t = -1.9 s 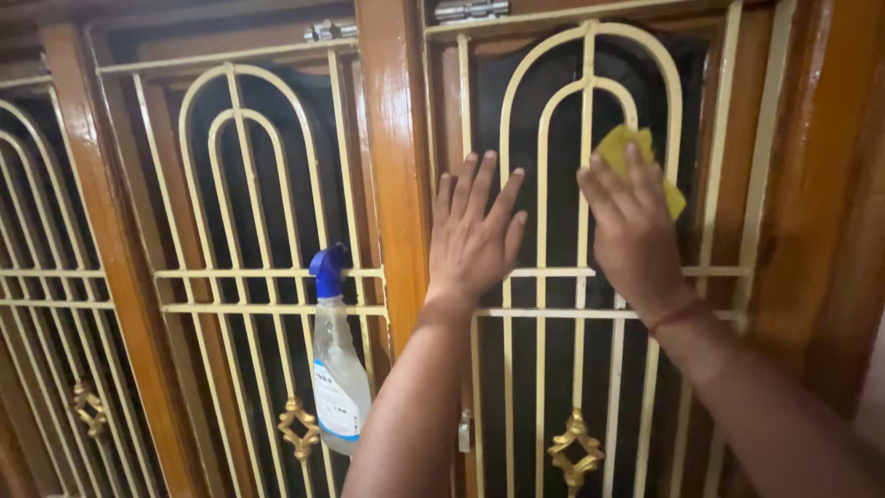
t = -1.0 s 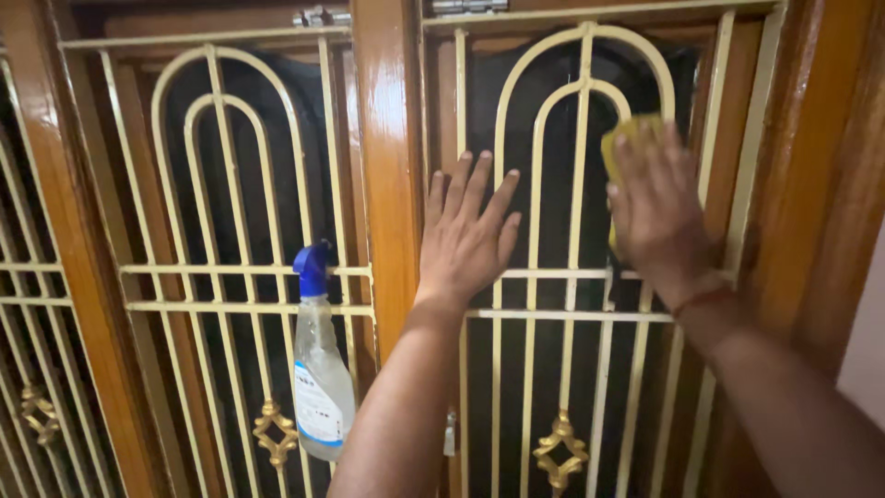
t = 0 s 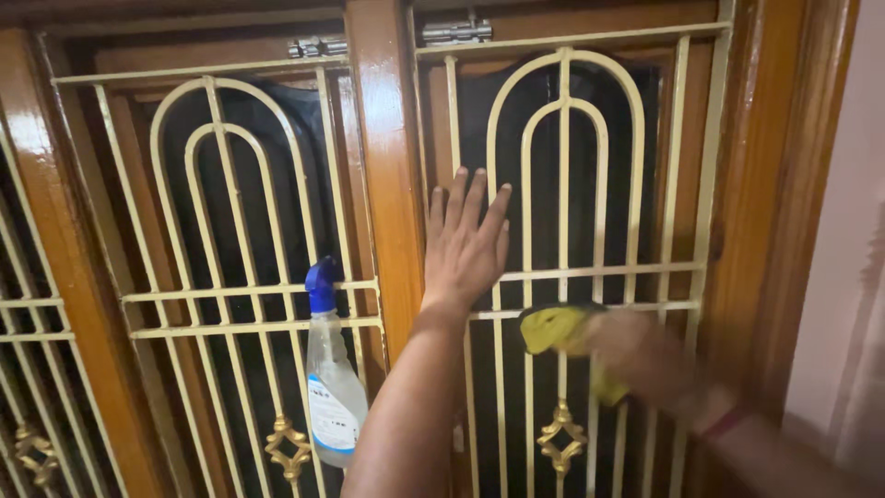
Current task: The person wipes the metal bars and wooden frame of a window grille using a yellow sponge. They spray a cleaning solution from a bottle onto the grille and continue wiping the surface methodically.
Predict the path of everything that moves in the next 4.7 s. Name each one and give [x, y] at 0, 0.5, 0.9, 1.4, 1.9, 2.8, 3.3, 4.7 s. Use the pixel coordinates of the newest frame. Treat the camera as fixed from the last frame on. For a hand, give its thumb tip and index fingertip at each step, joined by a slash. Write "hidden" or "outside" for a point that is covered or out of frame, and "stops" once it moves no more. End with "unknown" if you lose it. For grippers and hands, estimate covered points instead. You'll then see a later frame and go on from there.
yellow sponge: [570, 339] [627, 216] [632, 198] [636, 99] [678, 208] [678, 149] [674, 235] [640, 66]
right hand: [581, 359]/[570, 349] [586, 231]/[612, 181] [608, 208]/[615, 168] [616, 119]/[613, 90] [666, 223]/[687, 181] [650, 173]/[624, 124] [696, 235]/[691, 211] [621, 130]/[623, 82]

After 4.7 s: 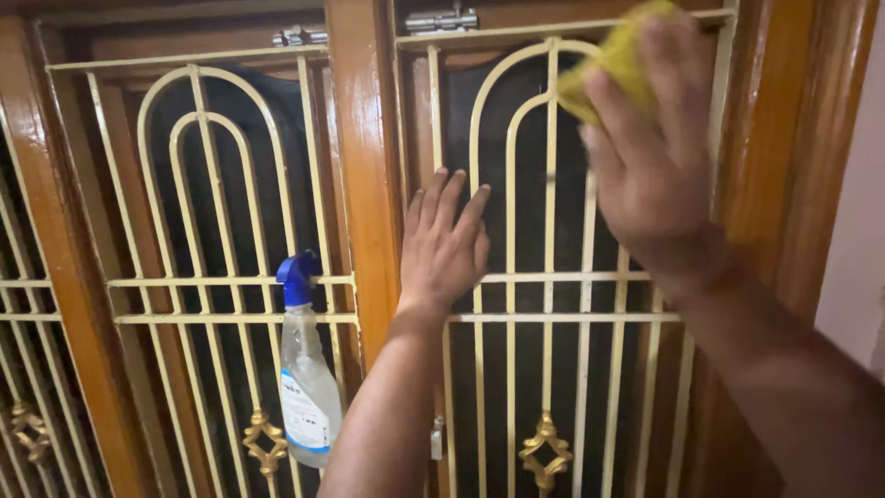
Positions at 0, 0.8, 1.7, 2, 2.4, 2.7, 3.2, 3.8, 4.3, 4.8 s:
yellow sponge: [617, 66] [578, 274] [605, 149] [595, 242] [601, 90] [582, 109] [586, 253] [637, 61] [622, 239] [645, 88]
left hand: [477, 228]/[483, 187] [472, 230]/[476, 191] [467, 233]/[471, 196] [467, 229]/[469, 193] [463, 232]/[466, 196] [463, 232]/[465, 196] [457, 234]/[459, 196] [448, 233]/[452, 196] [439, 233]/[443, 198] [436, 237]/[439, 200]
right hand: [598, 133]/[598, 82] [585, 290]/[566, 246] [590, 182]/[589, 149] [607, 269]/[592, 246] [607, 110]/[595, 73] [572, 146]/[571, 93] [580, 271]/[575, 240] [626, 113]/[608, 73] [628, 283]/[605, 253] [624, 131]/[651, 68]

